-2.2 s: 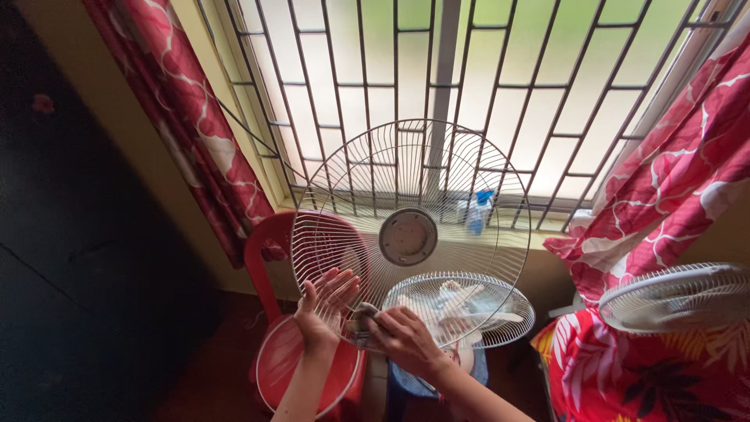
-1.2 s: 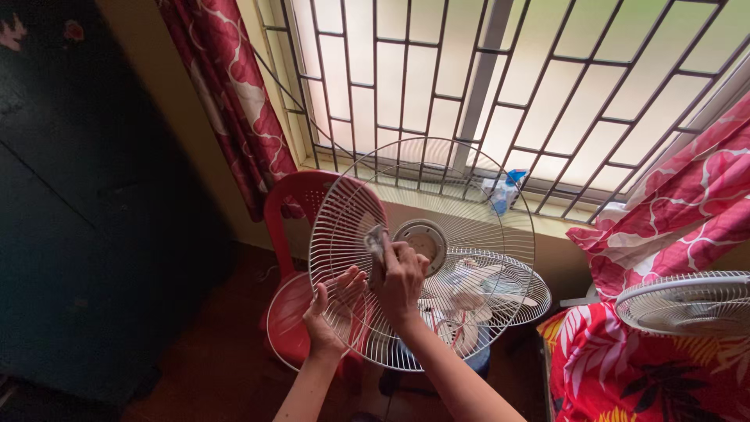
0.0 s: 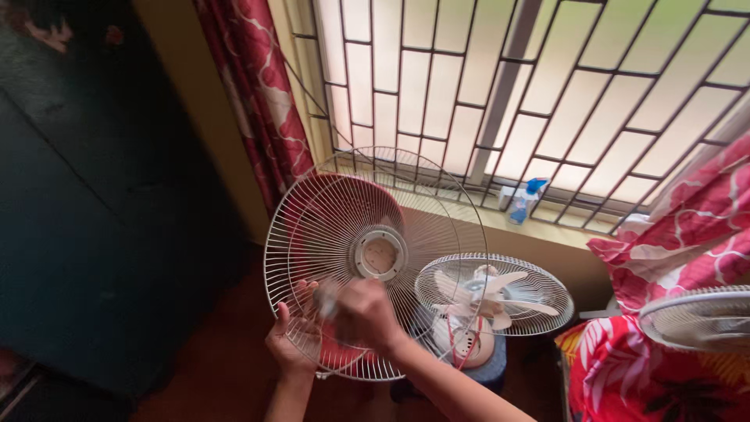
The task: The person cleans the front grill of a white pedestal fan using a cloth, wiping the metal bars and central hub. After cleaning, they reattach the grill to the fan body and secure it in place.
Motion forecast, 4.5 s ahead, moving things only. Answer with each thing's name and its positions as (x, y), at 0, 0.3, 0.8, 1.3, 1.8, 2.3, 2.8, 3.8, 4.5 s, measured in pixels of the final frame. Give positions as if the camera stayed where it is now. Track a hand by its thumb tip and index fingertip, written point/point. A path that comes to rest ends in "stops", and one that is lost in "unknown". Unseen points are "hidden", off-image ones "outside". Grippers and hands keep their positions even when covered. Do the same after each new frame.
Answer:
round wire fan grill: (379, 254) (362, 251) (378, 240) (419, 239) (422, 241) (418, 234) (399, 243) (410, 254) (423, 283)
crumpled gray cloth: (328, 304) (321, 294) (340, 332) (409, 301) (416, 298) (433, 289) (443, 302) (464, 236) (397, 262)
left hand: (278, 302)/(302, 283) (270, 305)/(291, 284) (289, 292)/(307, 273) (332, 305)/(343, 260) (336, 301)/(348, 257) (327, 299)/(343, 252) (315, 307)/(328, 265) (321, 320)/(336, 273) (326, 326)/(349, 287)
right hand: (331, 296)/(327, 301) (329, 289)/(326, 296) (361, 337)/(337, 325) (419, 302)/(410, 290) (425, 301)/(411, 292) (445, 290)/(431, 288) (452, 295)/(434, 294) (463, 238)/(456, 227) (397, 254)/(391, 244)

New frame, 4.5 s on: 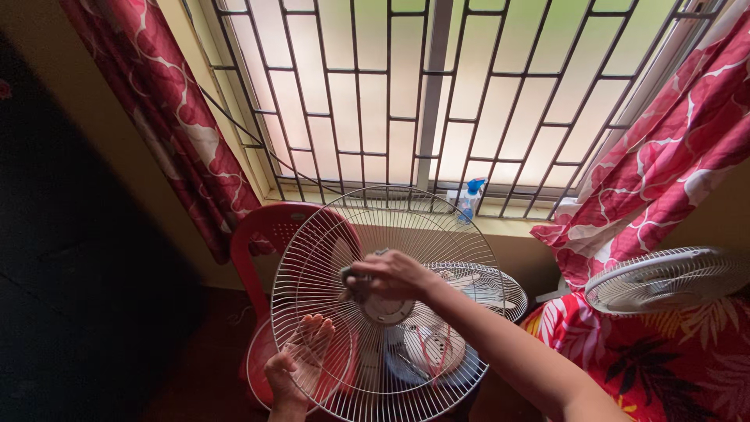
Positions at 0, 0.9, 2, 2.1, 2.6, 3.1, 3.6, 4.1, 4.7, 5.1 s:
round wire fan grill: (386, 297) (381, 280) (358, 264) (356, 261) (349, 261) (349, 259) (340, 257) (343, 259) (355, 269) (349, 268)
crumpled gray cloth: (355, 281) (322, 250) (317, 324) (305, 367) (375, 308) (335, 321) (332, 308) (312, 326) (282, 363) (343, 332)
left hand: (293, 363)/(312, 316) (292, 357)/(306, 311) (276, 359)/(285, 305) (274, 361)/(282, 304) (271, 365)/(275, 309) (269, 365)/(274, 308) (266, 367)/(268, 310) (262, 377)/(266, 311) (263, 380)/(271, 320) (270, 380)/(270, 318)
right hand: (354, 273)/(346, 265) (318, 265)/(324, 247) (321, 335)/(313, 317) (318, 363)/(304, 349) (369, 310)/(371, 302) (327, 334)/(340, 315) (324, 315)/(325, 300) (313, 323)/(315, 302) (299, 354)/(295, 347) (346, 348)/(337, 330)

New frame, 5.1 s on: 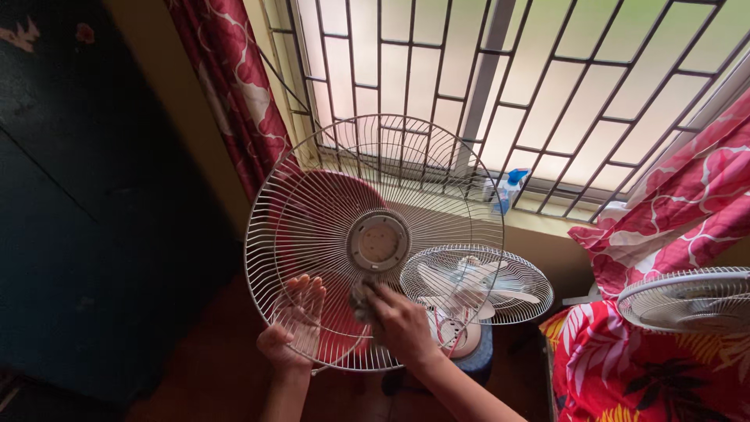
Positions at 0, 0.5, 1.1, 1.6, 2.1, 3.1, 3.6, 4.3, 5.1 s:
round wire fan grill: (377, 241) (375, 245) (372, 240) (377, 241) (387, 249) (400, 255) (397, 261) (400, 261) (396, 276)
crumpled gray cloth: (363, 301) (376, 286) (403, 274) (411, 266) (422, 263) (398, 257) (392, 261) (385, 260) (395, 271)
left hand: (291, 333)/(297, 277) (291, 334)/(297, 280) (294, 335)/(295, 282) (296, 334)/(298, 280) (298, 335)/(307, 282) (308, 335)/(319, 282) (313, 342)/(320, 291) (310, 339)/(322, 297) (307, 347)/(320, 298)
right hand: (365, 317)/(358, 298) (382, 302)/(373, 290) (403, 281)/(406, 280) (422, 270)/(420, 263) (422, 251)/(425, 240) (403, 271)/(408, 254) (399, 275)/(399, 253) (387, 278)/(384, 258) (394, 271)/(394, 273)

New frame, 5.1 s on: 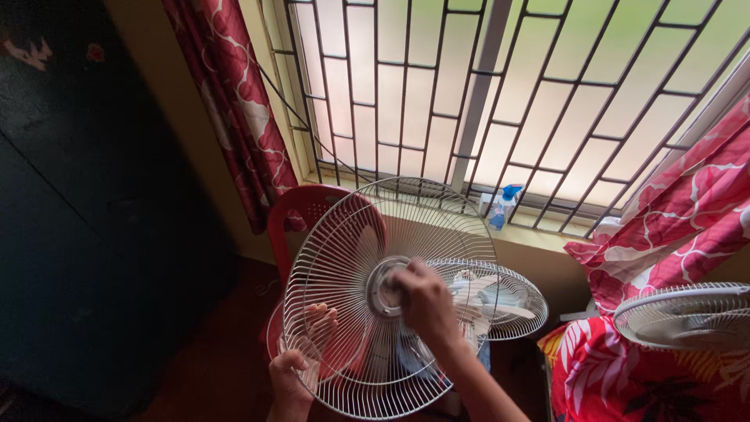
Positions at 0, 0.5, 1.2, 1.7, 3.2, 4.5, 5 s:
round wire fan grill: (394, 288) (381, 274) (377, 266) (384, 270) (381, 253) (364, 255) (364, 248)
crumpled gray cloth: (393, 284) (419, 268) (365, 319) (357, 320) (337, 306) (368, 317) (357, 345)
left hand: (304, 360)/(317, 310) (287, 360)/(300, 305) (296, 359)/(301, 302) (299, 360)/(307, 302) (282, 365)/(294, 297) (283, 358)/(286, 298) (277, 360)/(280, 296)
right hand: (391, 284)/(391, 286) (425, 270)/(416, 262) (366, 325)/(368, 300) (353, 324)/(358, 305) (340, 307)/(339, 293) (364, 315)/(359, 315) (359, 359)/(357, 338)

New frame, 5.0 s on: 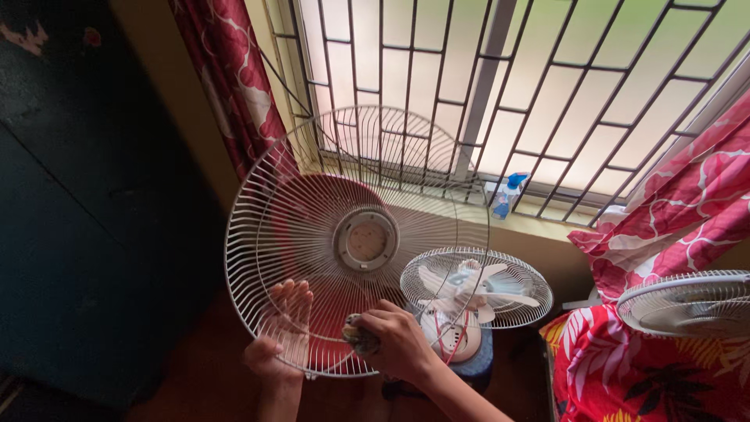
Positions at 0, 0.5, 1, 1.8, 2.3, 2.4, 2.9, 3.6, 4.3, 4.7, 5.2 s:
round wire fan grill: (366, 239) (394, 257) (402, 270) (416, 278) (406, 274) (394, 267) (372, 254) (364, 230) (354, 228) (357, 230) (375, 238)
crumpled gray cloth: (359, 335) (430, 281) (422, 235) (311, 272) (391, 183) (444, 190) (317, 346) (348, 297) (315, 316) (319, 310) (288, 318)
left hand: (279, 349)/(282, 286) (304, 354)/(309, 295) (303, 355)/(318, 297) (314, 351)/(329, 302) (309, 351)/(322, 295) (302, 350)/(313, 293) (295, 347)/(298, 294) (279, 339)/(281, 278) (267, 344)/(267, 278) (269, 344)/(272, 278) (281, 350)/(290, 288)
right hand: (360, 348)/(358, 328) (435, 280)/(436, 275) (422, 245)/(423, 236) (325, 276)/(320, 265) (393, 199)/(389, 191) (435, 199)/(439, 184) (330, 339)/(326, 328) (343, 303)/(341, 298) (321, 334)/(312, 315) (335, 310)/(317, 295) (308, 312)/(296, 295)

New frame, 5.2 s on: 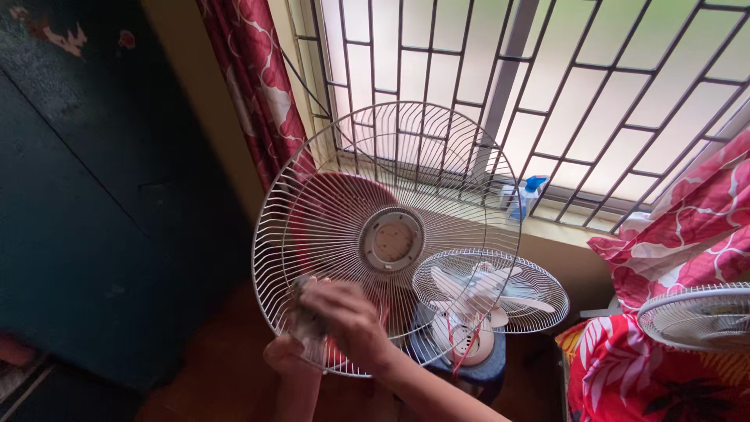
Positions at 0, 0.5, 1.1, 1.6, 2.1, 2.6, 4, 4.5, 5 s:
round wire fan grill: (390, 239) (383, 237) (374, 233) (384, 240) (380, 244) (377, 241) (374, 232) (383, 234) (373, 232)
crumpled gray cloth: (304, 313) (335, 301) (312, 326) (349, 272) (338, 252) (300, 307) (337, 306) (348, 280) (351, 292)
left hand: (295, 345)/(305, 285) (291, 347)/(297, 284) (284, 340)/(288, 276) (293, 339)/(294, 281) (294, 340)/(297, 286) (288, 339)/(297, 284) (285, 337)/(288, 293) (283, 344)/(297, 286) (283, 345)/(279, 301)
right hand: (323, 309)/(312, 291) (337, 305)/(332, 279) (331, 324)/(312, 297) (335, 272)/(331, 250) (340, 262)/(339, 232) (317, 312)/(308, 292) (347, 306)/(338, 281) (351, 285)/(343, 262) (361, 298)/(352, 270)

